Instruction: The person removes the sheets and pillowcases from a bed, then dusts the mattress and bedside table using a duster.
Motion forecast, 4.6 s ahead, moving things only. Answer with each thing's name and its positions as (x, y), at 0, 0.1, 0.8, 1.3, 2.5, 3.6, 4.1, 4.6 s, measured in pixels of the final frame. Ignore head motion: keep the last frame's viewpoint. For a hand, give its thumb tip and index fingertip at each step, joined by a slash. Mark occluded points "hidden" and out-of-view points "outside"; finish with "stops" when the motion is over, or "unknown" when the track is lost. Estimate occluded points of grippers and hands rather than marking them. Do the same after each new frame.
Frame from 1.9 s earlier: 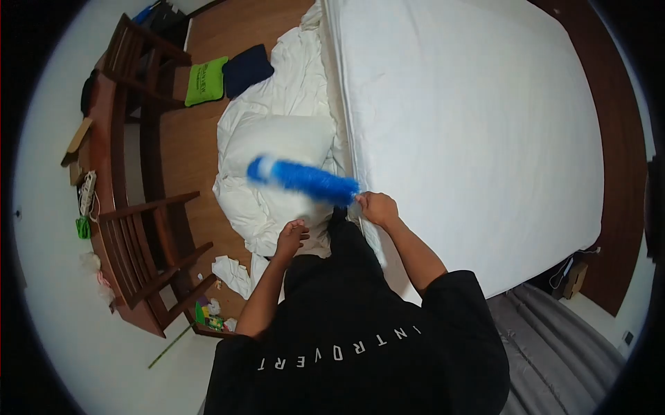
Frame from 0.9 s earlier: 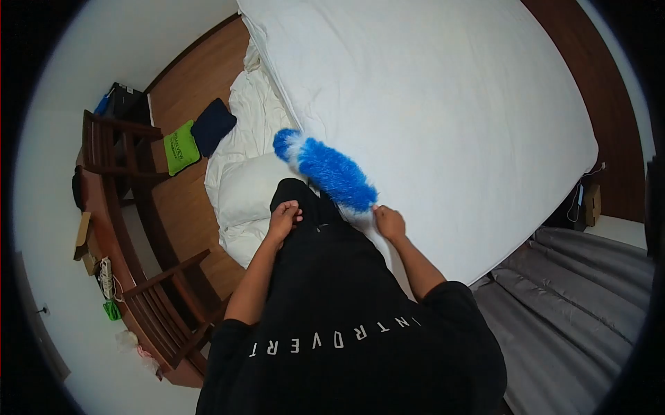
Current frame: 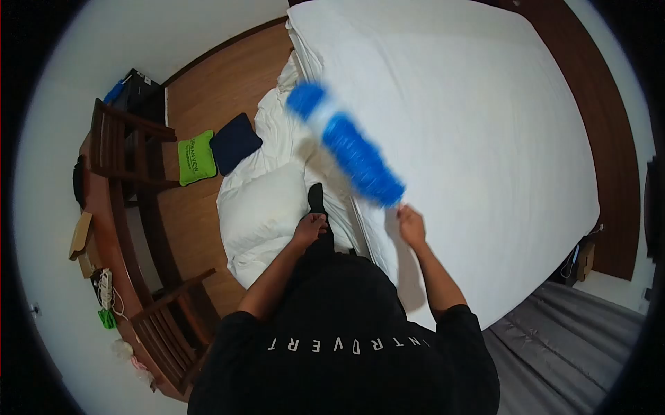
blue and white feather duster: (351, 149) (378, 96) (274, 121) (358, 50) (285, 15) outside (340, 25) outside
left hand: (323, 216)/(324, 219) (318, 209)/(319, 211) (270, 151)/(274, 156) (250, 144)/(254, 151) (266, 46)/(266, 54) (242, 4)/(243, 11) outside/(259, 3) outside
right hand: (404, 204)/(402, 215) (416, 172)/(409, 186) (325, 139)/(332, 153) (350, 99)/(351, 116) (329, 30)/(331, 43) outside (305, 38)/(298, 50) outside/(341, 1)

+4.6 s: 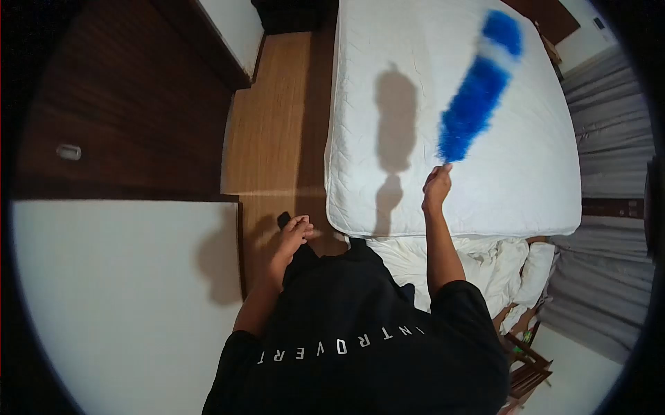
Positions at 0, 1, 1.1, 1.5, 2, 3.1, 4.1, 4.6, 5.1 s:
blue and white feather duster: (479, 91) (392, 142) (443, 135) (371, 128) (428, 41) (519, 92) outside (333, 24) outside
left hand: (306, 218)/(307, 219) (233, 179)/(244, 195) (224, 178)/(234, 194) (239, 154)/(244, 161) (285, 100)/(285, 108) (314, 72)/(313, 82) (280, 25)/(283, 34) (279, 10)/(281, 18) outside
right hand: (448, 167)/(431, 181) (369, 202)/(356, 211) (403, 196)/(385, 201) (340, 174)/(340, 182) (418, 100)/(410, 109) (455, 101)/(440, 99) (413, 2)/(398, 7) (339, 44)/(339, 59) outside/(386, 3)

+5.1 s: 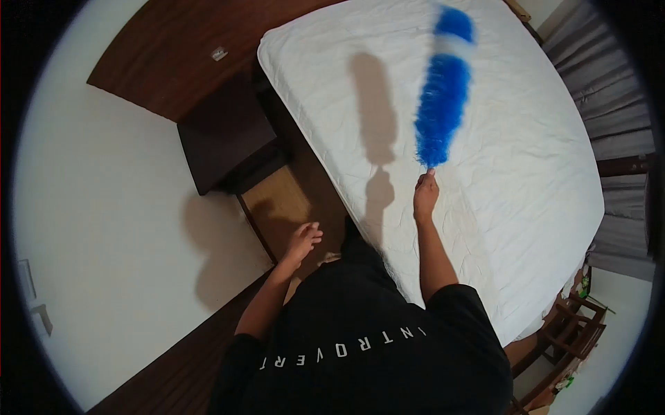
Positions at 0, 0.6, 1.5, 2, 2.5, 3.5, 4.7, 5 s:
blue and white feather duster: (444, 93) (380, 114) (359, 115) (463, 39) (341, 49) (309, 21) (374, 31) (266, 81)
left hand: (315, 224)/(317, 226) (335, 193)/(334, 198) (271, 131)/(278, 138) (258, 106)/(263, 114) (266, 75)/(268, 82) (279, 64)/(281, 72) (280, 65)/(282, 74) (277, 72)/(281, 80)
right hand: (423, 174)/(412, 188) (418, 179)/(415, 195) (364, 169)/(361, 181) (435, 85)/(423, 87) (321, 82)/(321, 89) (318, 49)/(314, 60) (339, 73)/(335, 78) (301, 95)/(306, 107)

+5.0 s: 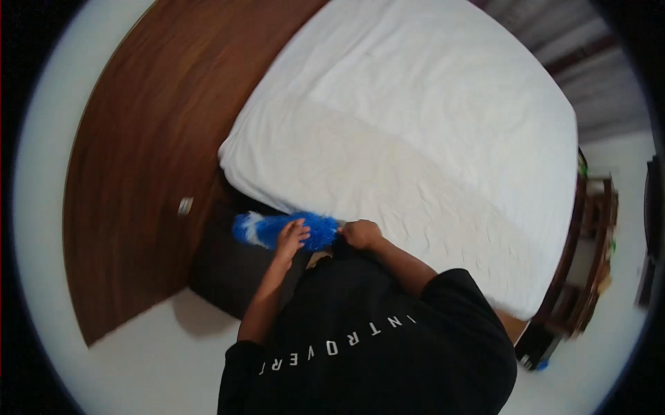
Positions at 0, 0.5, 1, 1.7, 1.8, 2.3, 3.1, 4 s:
blue and white feather duster: (286, 230) (360, 224) (388, 245) (465, 287) (472, 290) (484, 310) (468, 306) (550, 256)
left hand: (301, 223)/(304, 223) (317, 271)/(319, 268) (370, 277)/(370, 280) (419, 310)/(414, 307) (426, 315)/(421, 312) (424, 323)/(418, 320) (466, 328)/(458, 318) (503, 280)/(498, 281)
right hand: (340, 229)/(346, 233) (376, 274)/(374, 277) (398, 305)/(393, 304) (443, 328)/(436, 329) (448, 327)/(441, 329) (456, 342)/(453, 340) (445, 355)/(439, 353) (525, 302)/(525, 297)

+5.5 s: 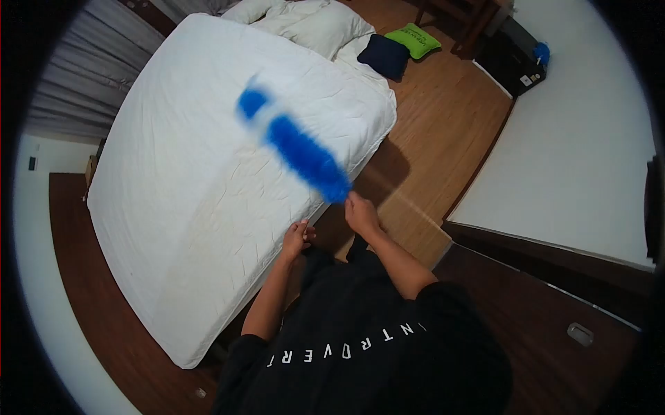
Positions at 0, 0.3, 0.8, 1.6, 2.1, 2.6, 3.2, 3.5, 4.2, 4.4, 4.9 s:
blue and white feather duster: (297, 149) (398, 142) (341, 115) (428, 59) (383, 64) (390, 57) (388, 43) (371, 40) (328, 24) (298, 24) (222, 2)
left hand: (305, 220)/(308, 223) (322, 208)/(323, 211) (342, 168)/(353, 176) (360, 144)/(362, 153) (384, 100)/(397, 105) (391, 103)/(398, 108) (372, 103)/(367, 105) (386, 105)/(383, 105) (375, 100)/(385, 104) (360, 94)/(366, 96) (353, 68)/(359, 71)
right hand: (354, 199)/(357, 199) (418, 198)/(420, 199) (382, 163)/(382, 164) (445, 97)/(447, 103) (431, 81)/(430, 86) (431, 64)/(422, 59) (425, 47)/(418, 44) (410, 38)/(403, 36) (372, 21)/(374, 26) (341, 14)/(348, 19) (257, 7)/(262, 10)

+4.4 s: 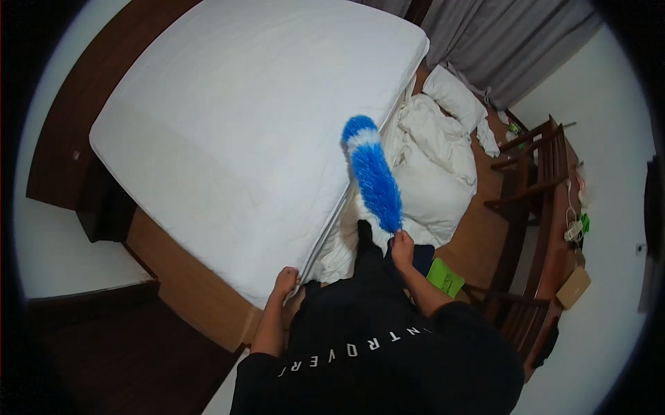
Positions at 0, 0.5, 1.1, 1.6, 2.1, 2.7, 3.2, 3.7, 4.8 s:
blue and white feather duster: (374, 177) (413, 66) (333, 133) (313, 192) (354, 92) (303, 203) (421, 117) (365, 120) (333, 114)
left hand: (295, 268)/(298, 274) (320, 258)/(321, 263) (332, 231)/(331, 238) (328, 252)/(325, 259) (325, 255)/(329, 259) (340, 259)/(342, 264) (331, 235)/(333, 241) (349, 146)/(351, 155) (269, 165)/(279, 157)
right hand: (399, 228)/(395, 237) (412, 112)/(408, 120) (396, 141)/(396, 143) (370, 186)/(372, 189) (372, 130)/(371, 139) (361, 185)/(362, 185) (427, 156)/(422, 162) (412, 158)/(412, 164) (385, 127)/(393, 136)

